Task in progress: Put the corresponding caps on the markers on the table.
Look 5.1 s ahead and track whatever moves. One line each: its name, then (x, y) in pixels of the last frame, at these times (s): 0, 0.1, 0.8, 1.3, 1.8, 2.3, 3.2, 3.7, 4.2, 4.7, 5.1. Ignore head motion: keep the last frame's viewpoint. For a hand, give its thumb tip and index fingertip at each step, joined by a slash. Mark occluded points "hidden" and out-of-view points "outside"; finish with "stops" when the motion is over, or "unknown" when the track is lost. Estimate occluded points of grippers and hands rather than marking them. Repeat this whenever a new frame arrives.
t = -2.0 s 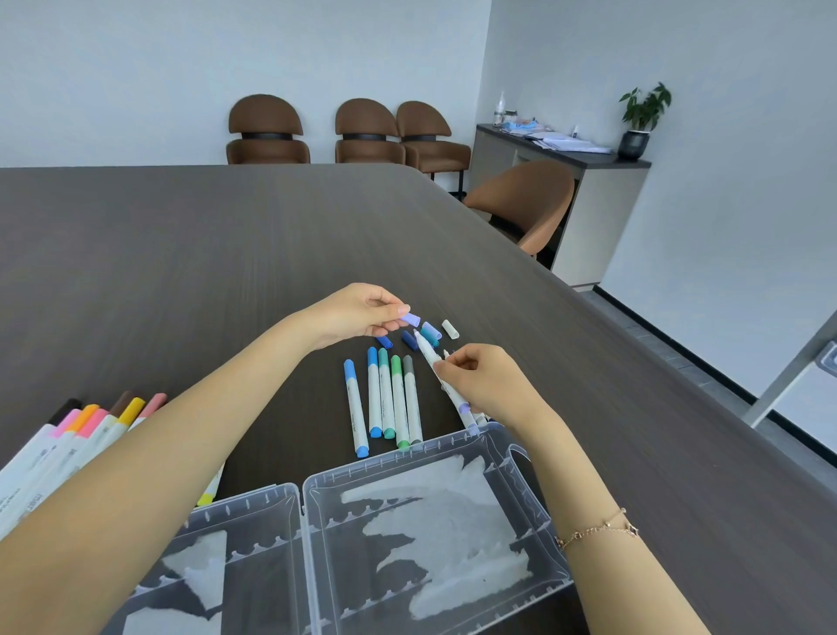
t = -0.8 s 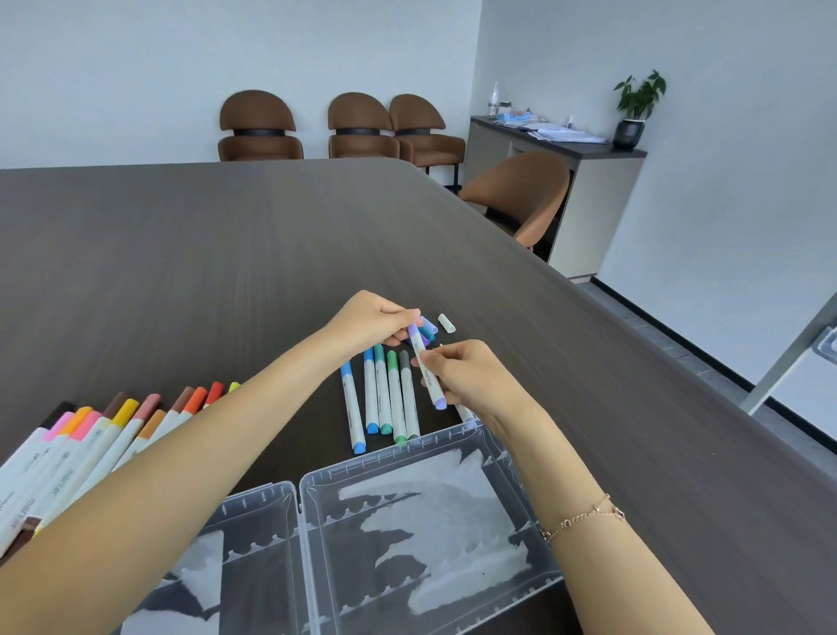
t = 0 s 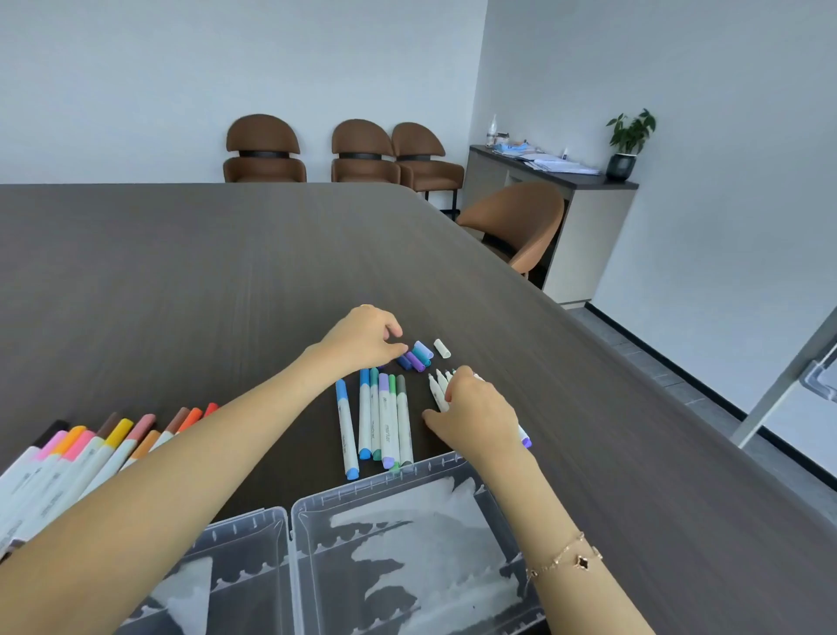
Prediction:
periwinkle marker cap: (424, 348) (424, 348) (410, 330) (410, 343) (409, 356) (422, 368) stops
periwinkle marker: (438, 394) (439, 393) (448, 385) (428, 398) (421, 397) (425, 415) stops
pale gray marker cap: (442, 348) (442, 348) (442, 348) (442, 348) (442, 348) (442, 348) (442, 348) (416, 342) (388, 335) (395, 349) (400, 357)
pale gray marker: hidden hidden hidden hidden hidden hidden (470, 372) (461, 374) (415, 385) stops
left hand: (405, 341)/(398, 329) (419, 334)/(406, 337) (408, 316)/(408, 316) (411, 326)/(409, 328) (412, 341)/(404, 349) (353, 343)/(359, 341) (417, 326)/(429, 309) (423, 329)/(423, 325) (396, 313)/(397, 320) (404, 327)/(400, 334) (410, 335)/(407, 348)
right hand: (431, 403)/(452, 396) (438, 398)/(459, 396) (441, 378)/(452, 398) (419, 380)/(420, 393) (415, 375)/(408, 394) (426, 384)/(445, 412) (467, 379)/(488, 402) (463, 382)/(481, 400) (409, 383)/(421, 396) (411, 387)/(425, 399) (417, 382)/(427, 396)

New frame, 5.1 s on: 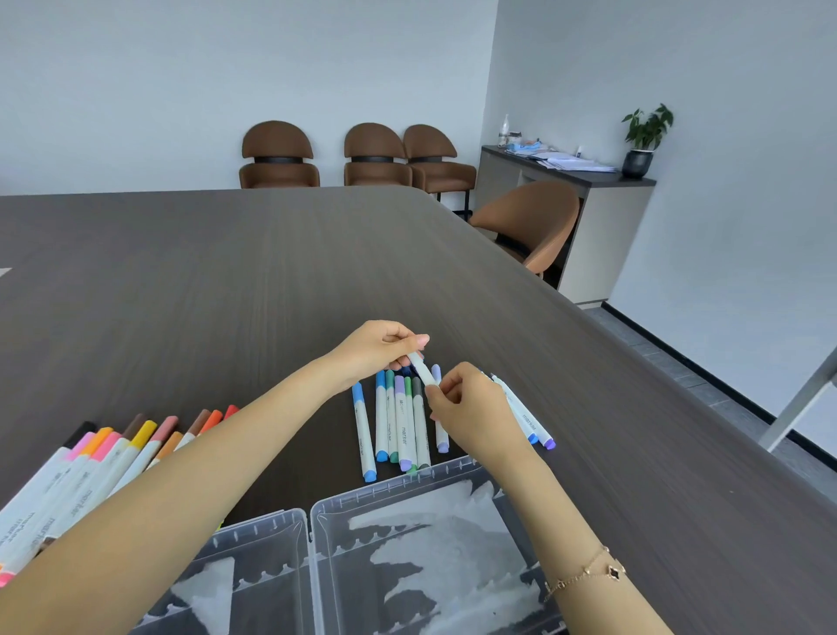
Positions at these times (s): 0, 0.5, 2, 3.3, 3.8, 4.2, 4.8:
pale gray marker cap: (416, 359) (433, 366) (412, 379) stops
pale gray marker: (432, 385) (442, 390) (415, 416) stops
navy marker cap: (407, 371) hidden hidden (401, 341) (413, 351) (425, 358) (419, 362)
navy marker: hidden hidden (472, 375) (457, 382) (451, 386) (445, 388) (432, 398)
left hand: (426, 337)/(423, 350) (447, 339)/(444, 346) (418, 357)/(403, 356) (412, 326)/(407, 332) (417, 335)/(416, 337) (433, 338)/(430, 346) (408, 330)/(414, 330)
right hand: (433, 384)/(443, 398) (437, 378)/(440, 402) (475, 376)/(484, 398) (460, 376)/(468, 387) (454, 376)/(465, 390) (446, 378)/(449, 395) (421, 386)/(438, 410)

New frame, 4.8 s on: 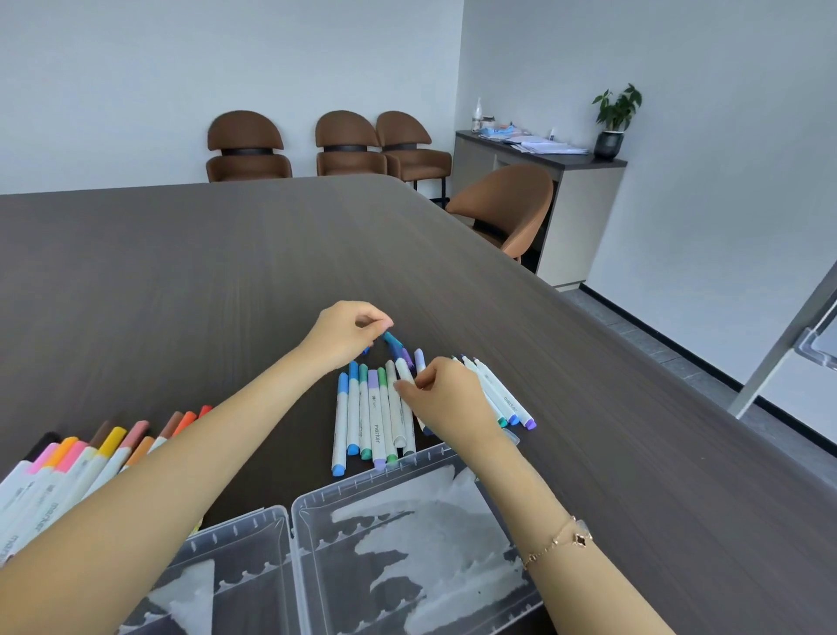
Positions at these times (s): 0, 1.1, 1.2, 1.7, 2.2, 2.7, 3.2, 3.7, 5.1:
navy marker cap: (398, 351) (410, 368) stops
navy marker: (411, 386) (427, 404) stops
teal marker cap: (390, 338) (404, 322) (409, 323) (426, 331) (429, 346) (443, 356) stops
teal marker: (484, 398) (443, 365) (440, 366) (442, 359) (446, 365) (464, 376) (488, 390) stops
royal blue marker cap: (366, 351) (366, 351) (366, 351) hidden hidden hidden hidden hidden (433, 342)
royal blue marker: (490, 391) (490, 391) (490, 391) (490, 391) (490, 391) (490, 391) (490, 391) (479, 376) (444, 369)
left hand: (385, 319)/(391, 319) (404, 306)/(408, 300) (410, 308)/(411, 304) (426, 317)/(426, 317) (433, 329)/(430, 334) (403, 320)/(410, 312) (408, 326)/(390, 334) (391, 315)/(370, 328) (422, 329)/(411, 342)
right hand: (400, 375)/(418, 398) (446, 367)/(459, 375) (440, 364)/(451, 368) (441, 358)/(451, 365) (444, 364)/(453, 372) (445, 374)/(458, 380) (480, 382)/(493, 362) (477, 381)/(483, 373) (439, 364)/(438, 371)

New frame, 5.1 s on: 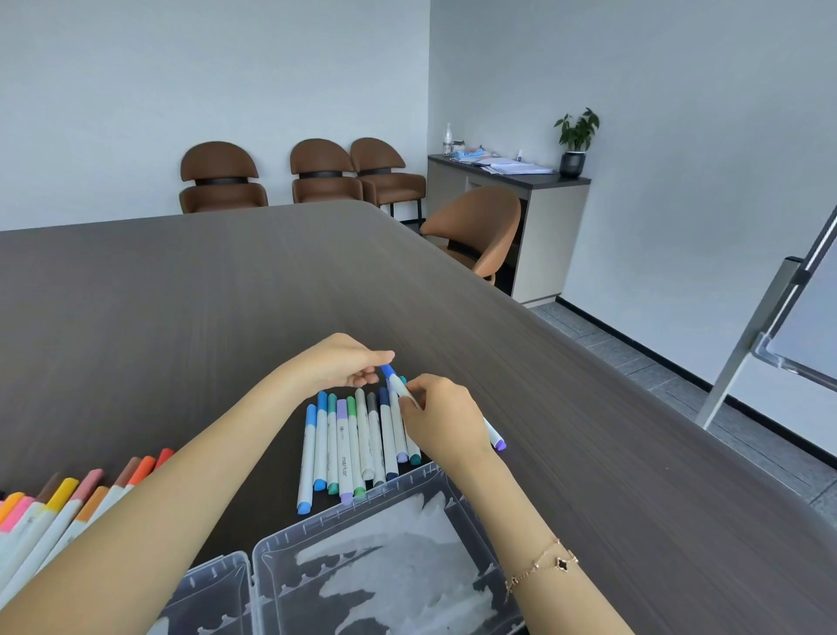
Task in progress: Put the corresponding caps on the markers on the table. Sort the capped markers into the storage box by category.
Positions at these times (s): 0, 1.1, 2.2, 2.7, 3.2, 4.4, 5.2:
royal blue marker cap: (388, 372) (396, 389) (396, 389) (396, 389) (396, 389) (396, 389) hidden
royal blue marker: (407, 397) (409, 425) (409, 425) (409, 425) (409, 425) (409, 425) hidden
purple marker cap: hidden hidden hidden (383, 353) (392, 367) (419, 381) (411, 387)
purple marker: (494, 436) (458, 394) (445, 393) (430, 392) (420, 395) (433, 403) (427, 419)
left hand: (390, 355)/(380, 368) (388, 366)/(360, 382) (362, 370)/(349, 377) (385, 333)/(390, 345) (397, 344)/(394, 356) (253, 356)/(266, 358) outside
right hand: (407, 389)/(407, 396) (459, 400)/(472, 388) (447, 398)/(452, 411) (430, 390)/(436, 404) (418, 392)/(422, 401) (428, 392)/(440, 406) (208, 487)/(215, 504)

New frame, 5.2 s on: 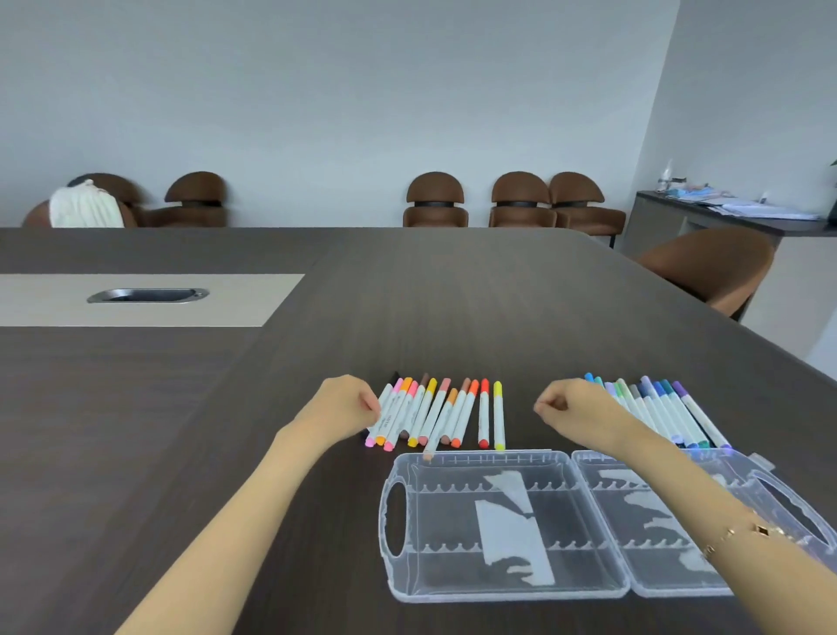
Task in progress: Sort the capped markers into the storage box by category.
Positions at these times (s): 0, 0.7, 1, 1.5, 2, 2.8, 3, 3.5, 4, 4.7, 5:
light pink marker: (386, 414) (386, 414) (385, 411) (397, 404) (419, 511) (417, 534) (418, 532) (419, 523) stops
coral pink marker: (399, 416) (399, 416) (399, 416) (399, 416) (399, 416) (399, 416) (399, 416) (399, 416) (404, 414) (438, 487) (432, 510)
left hand: (363, 408)/(369, 416) (384, 438)/(388, 417) (386, 439)/(392, 416) (407, 439)/(407, 404) (436, 566)/(437, 514) (429, 559)/(433, 521) (428, 554)/(433, 523) (395, 441)/(401, 413) (403, 443)/(411, 416) (454, 546)/(450, 507) (449, 579)/(449, 521)
right hand: (543, 404)/(541, 417) (413, 379)/(411, 369) (390, 383)/(396, 381) (383, 368)/(391, 367) (399, 465)/(408, 461) (402, 492)/(399, 452) (405, 489)/(405, 453) (464, 393)/(456, 397) (414, 385)/(411, 384) (423, 436)/(428, 437) (416, 458)/(426, 458)

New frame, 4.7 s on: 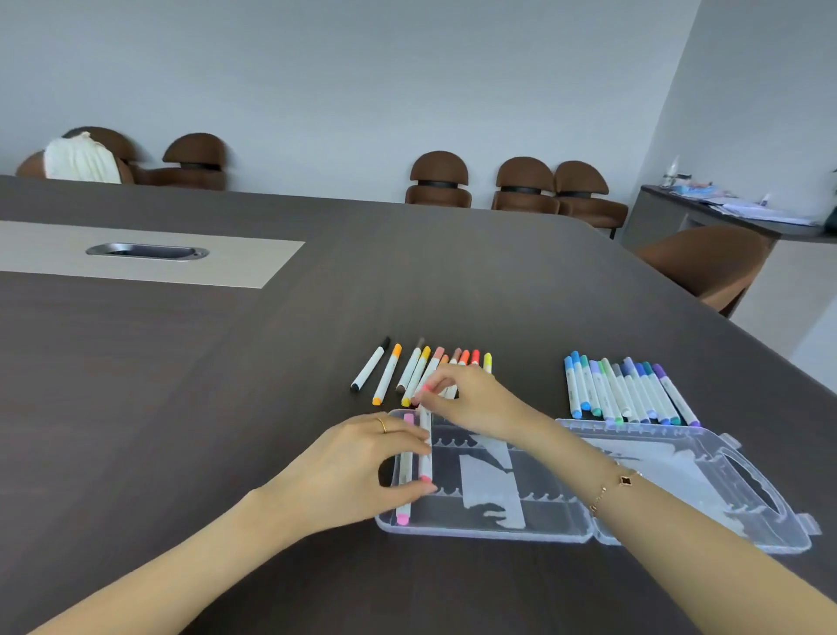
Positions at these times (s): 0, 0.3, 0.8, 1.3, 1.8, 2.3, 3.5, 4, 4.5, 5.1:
coral pink marker: (425, 437) (418, 458) (420, 466) stops
dusty rose marker: (430, 368) (430, 368) (430, 368) (430, 368) (430, 368) (427, 373) (435, 467) stops
left hand: (437, 486)/(435, 455) (431, 511)/(434, 468) (429, 511)/(432, 485) (436, 493)/(431, 490) (400, 409)/(412, 396) (418, 400)/(432, 376) (441, 513)/(461, 474) (445, 510)/(463, 474) (445, 496)/(459, 475) (419, 407)/(433, 395)
right hand: (414, 393)/(419, 396) (406, 414)/(415, 416) (406, 423)/(413, 405) (405, 434)/(419, 416) (441, 385)/(437, 383) (441, 350)/(444, 346) (418, 414)/(427, 415) (421, 430)/(425, 406) (419, 432)/(425, 405) (501, 381)/(494, 379)

